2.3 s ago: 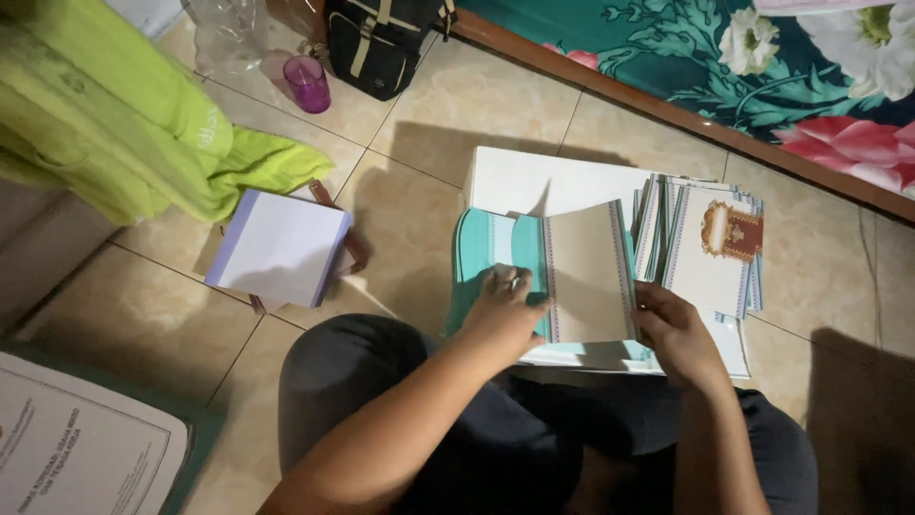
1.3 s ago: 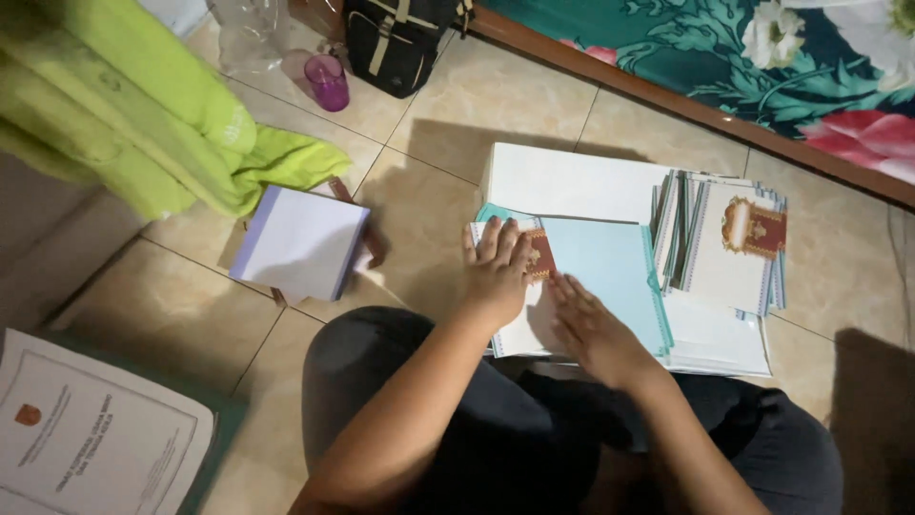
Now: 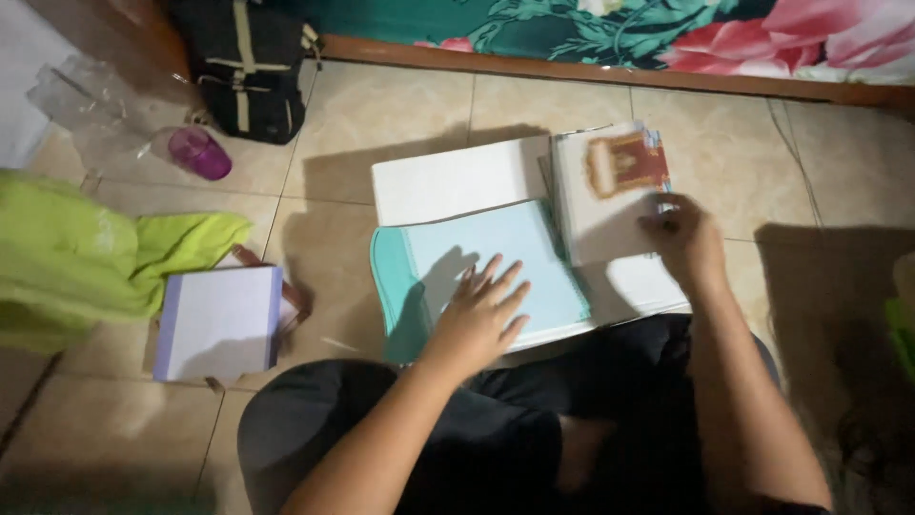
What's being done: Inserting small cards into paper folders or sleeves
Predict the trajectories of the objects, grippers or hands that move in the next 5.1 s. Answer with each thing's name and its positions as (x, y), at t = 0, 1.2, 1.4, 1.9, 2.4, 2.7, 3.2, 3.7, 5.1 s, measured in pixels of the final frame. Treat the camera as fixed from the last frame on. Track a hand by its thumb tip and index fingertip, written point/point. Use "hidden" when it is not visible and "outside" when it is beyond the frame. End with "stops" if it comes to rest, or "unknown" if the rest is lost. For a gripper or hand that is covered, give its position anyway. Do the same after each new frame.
teal and cream folding card: (612, 195) (583, 208) stops
teal and cream folding card: (479, 279) (441, 291) (448, 285) (437, 278) (465, 288) (417, 265) (443, 303) (437, 330) (457, 292)
left hand: (526, 320)/(529, 284) (469, 283)/(461, 248) (464, 281)/(456, 248) (461, 276)/(449, 239) (480, 289)/(469, 250) (465, 286)/(481, 268) (500, 364)/(486, 291) (487, 321)/(485, 273) (501, 308)/(482, 261)
right hand: (644, 232)/(651, 213) (482, 305)/(479, 278) (462, 269)/(458, 232) unknown

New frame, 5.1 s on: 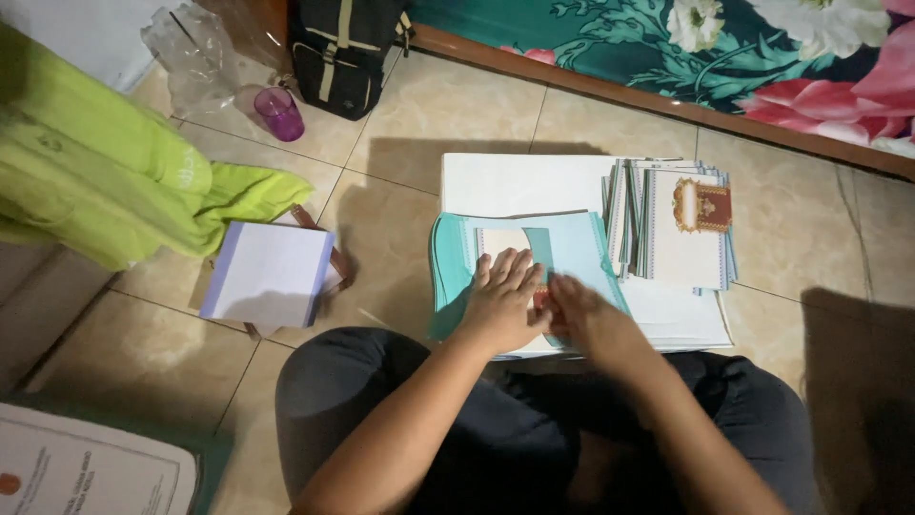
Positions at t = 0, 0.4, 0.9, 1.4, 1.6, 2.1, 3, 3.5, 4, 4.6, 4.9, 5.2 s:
teal and cream folding card: (518, 290) (543, 292) (690, 238) stops
teal and cream folding card: hidden hidden (536, 278) (549, 283) (553, 276) (516, 286) (509, 283) (505, 275) (497, 283) (497, 285) (557, 291) (601, 272)
left hand: (553, 316)/(539, 269) (549, 330)/(576, 320) (564, 332)/(551, 279) (558, 328)/(547, 281) (555, 325)/(548, 281) (534, 255)/(512, 213) (517, 293)/(515, 246) (513, 270)/(499, 239) (508, 285)/(523, 254) (529, 366)/(539, 296) (586, 348)/(595, 313) (605, 370)/(616, 321)
right hand: (570, 316)/(554, 284) (587, 347)/(581, 305) (699, 240)/(716, 222) (616, 309)/(629, 278) (629, 300)/(634, 274) (547, 325)/(536, 293) (529, 282)/(557, 261) (509, 306)/(509, 289) (529, 314)/(531, 299) (588, 308)/(576, 285) (617, 310)/(604, 303) (657, 298)/(657, 288)

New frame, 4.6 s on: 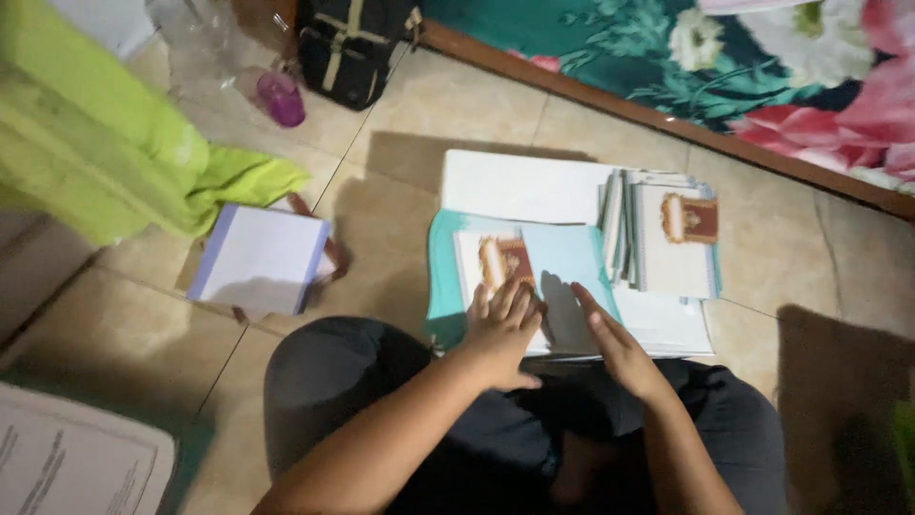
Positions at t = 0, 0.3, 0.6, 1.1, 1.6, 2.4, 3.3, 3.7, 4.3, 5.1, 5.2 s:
teal and cream folding card: (500, 290) (559, 300) (601, 285) (683, 251) stops
teal and cream folding card: hidden hidden (537, 287) (537, 287) (549, 292) (509, 296) (516, 291) (544, 288) (545, 295) (531, 272) (549, 280)
left hand: (526, 373)/(539, 305) (584, 358)/(595, 323) (600, 380)/(614, 332) (566, 333)/(547, 289) (548, 316)/(547, 296) (527, 298)/(525, 264) (527, 280)/(522, 241) (508, 252)/(505, 253) (523, 275)/(510, 269) (479, 248)/(476, 247) (498, 255)/(494, 255)
right hand: (588, 319)/(576, 296) (614, 322)/(600, 316) (651, 314)/(650, 304) (613, 329)/(635, 309) (619, 319)/(623, 301) (536, 304)/(536, 270) (558, 307)/(561, 292) (582, 304)/(577, 294) (571, 313)/(585, 288) (592, 325)/(594, 305) (610, 317)/(595, 299)

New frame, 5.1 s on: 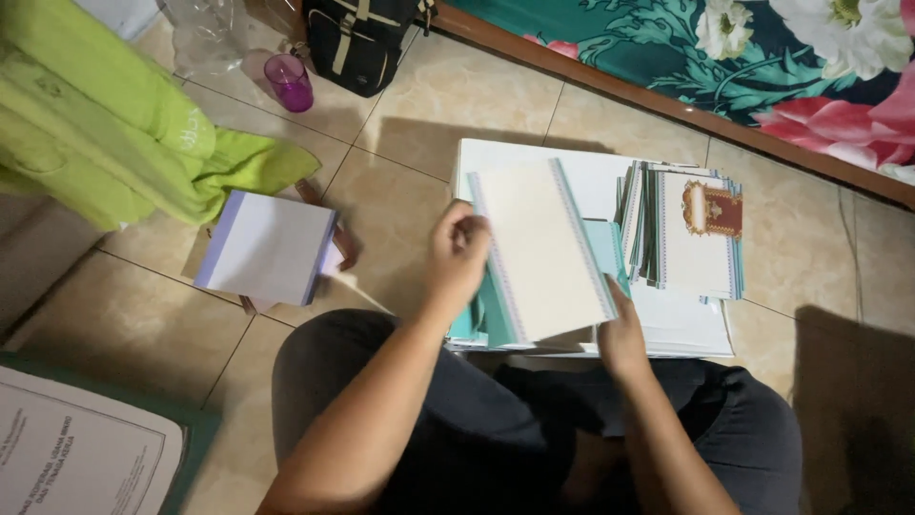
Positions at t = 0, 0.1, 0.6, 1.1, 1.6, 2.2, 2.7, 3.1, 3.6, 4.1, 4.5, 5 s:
teal and cream folding card: (540, 252) (559, 260) (594, 290) (543, 276) (535, 279) (694, 233) (703, 234) stops
teal and cream folding card: hidden hidden (583, 268) (583, 268) (583, 268) (557, 272) (558, 273) (553, 278) (555, 264) (511, 275) (515, 274) (519, 264)
left hand: (487, 225)/(483, 224) (506, 233)/(502, 232) (565, 281)/(539, 236) (520, 247)/(501, 228) (528, 274)/(526, 262) (574, 319)/(567, 272) (586, 333)/(570, 278) (579, 328)/(561, 282) (534, 308)/(536, 288) (520, 297)/(518, 265) (538, 356)/(532, 274) (545, 320)/(548, 308)
right hand: (601, 307)/(603, 287) (620, 300)/(605, 281) (623, 325)/(646, 281) (530, 311)/(535, 297) (546, 318)/(568, 281) (728, 247)/(737, 235) (634, 277)/(644, 275) (600, 287)/(598, 299) (557, 310)/(566, 276) (528, 283)/(532, 248) (562, 332)/(557, 297) (561, 303)/(567, 271)

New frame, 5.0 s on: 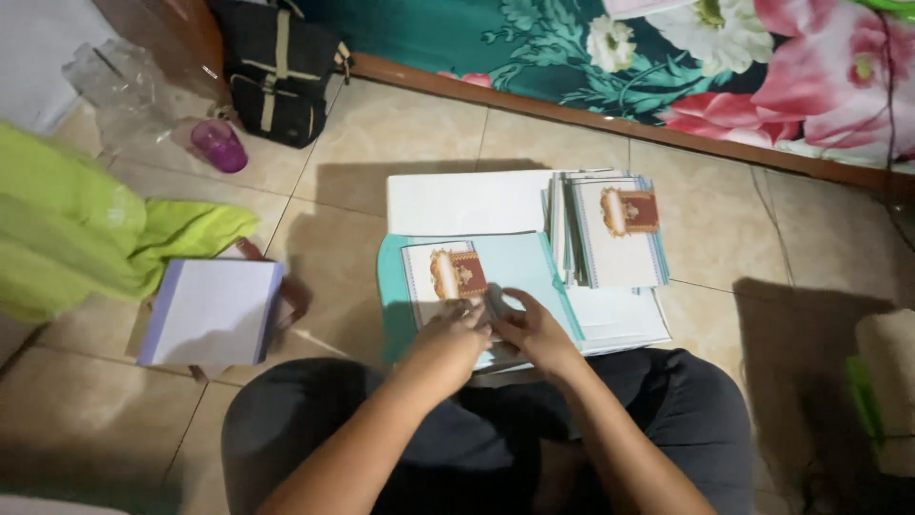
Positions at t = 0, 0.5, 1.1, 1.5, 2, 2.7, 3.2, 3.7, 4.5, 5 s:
teal and cream folding card: (448, 296) (629, 234) (615, 232) (615, 232) (615, 232) (615, 232) (615, 232) (615, 232) hidden hidden
teal and cream folding card: (515, 272) (515, 272) (486, 301) (444, 313) (460, 308) (441, 298) (449, 309) (446, 308) (624, 227) (603, 232)
teal and cream folding card: hidden hidden hidden (461, 305) (461, 305) (461, 305) (461, 305) (461, 305) (461, 305) (440, 317)
left hand: (487, 345)/(490, 332) (511, 332)/(503, 290) (474, 322)/(482, 285) (470, 307)/(466, 272) (480, 291)/(472, 255) (450, 293)/(429, 267) (473, 305)/(466, 271) (464, 298)/(460, 263) (502, 318)/(491, 280) (500, 321)/(493, 287)
right hand: (504, 324)/(507, 292) (645, 264)/(663, 249) (521, 331)/(514, 301) (503, 336)/(506, 314) (501, 326)/(516, 305) (472, 345)/(469, 312) (482, 296)/(473, 259) (510, 362)/(506, 340) (648, 241)/(665, 237) (557, 306)/(566, 289)

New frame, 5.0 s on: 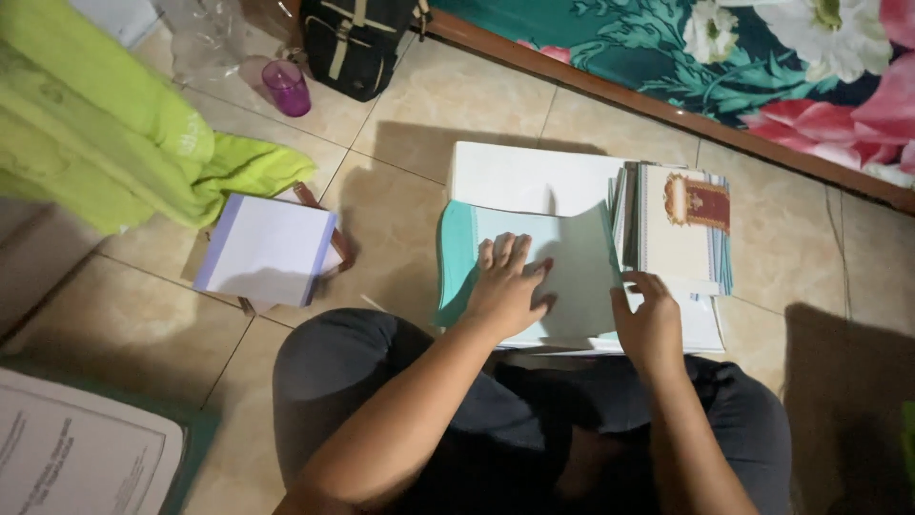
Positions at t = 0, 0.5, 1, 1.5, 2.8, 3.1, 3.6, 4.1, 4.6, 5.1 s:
teal and cream folding card: (550, 275) (473, 282) (485, 276) (496, 275) (508, 263) (494, 281) (507, 280) (688, 277) (762, 219) outside
stack of folded cards: (671, 227) (671, 227) (671, 227) (671, 227) (671, 227) (671, 227) (671, 227) (671, 227) (667, 233) (759, 216)
left hand: (553, 298)/(548, 264) (519, 261)/(515, 224) (521, 271)/(525, 241) (524, 258)/(520, 225) (503, 255)/(489, 223) (497, 252)/(498, 210) (504, 273)/(503, 239) (578, 341)/(597, 315) (660, 216)/(610, 202) (746, 219)/(683, 171)
right hand: (613, 293)/(624, 278) (526, 321)/(533, 287) (547, 318)/(537, 284) (543, 287)/(558, 279) (514, 326)/(514, 267) (515, 330)/(513, 283) (524, 332)/(525, 285) (611, 304)/(603, 307) (695, 247)/(719, 244) (747, 248)/(777, 221)

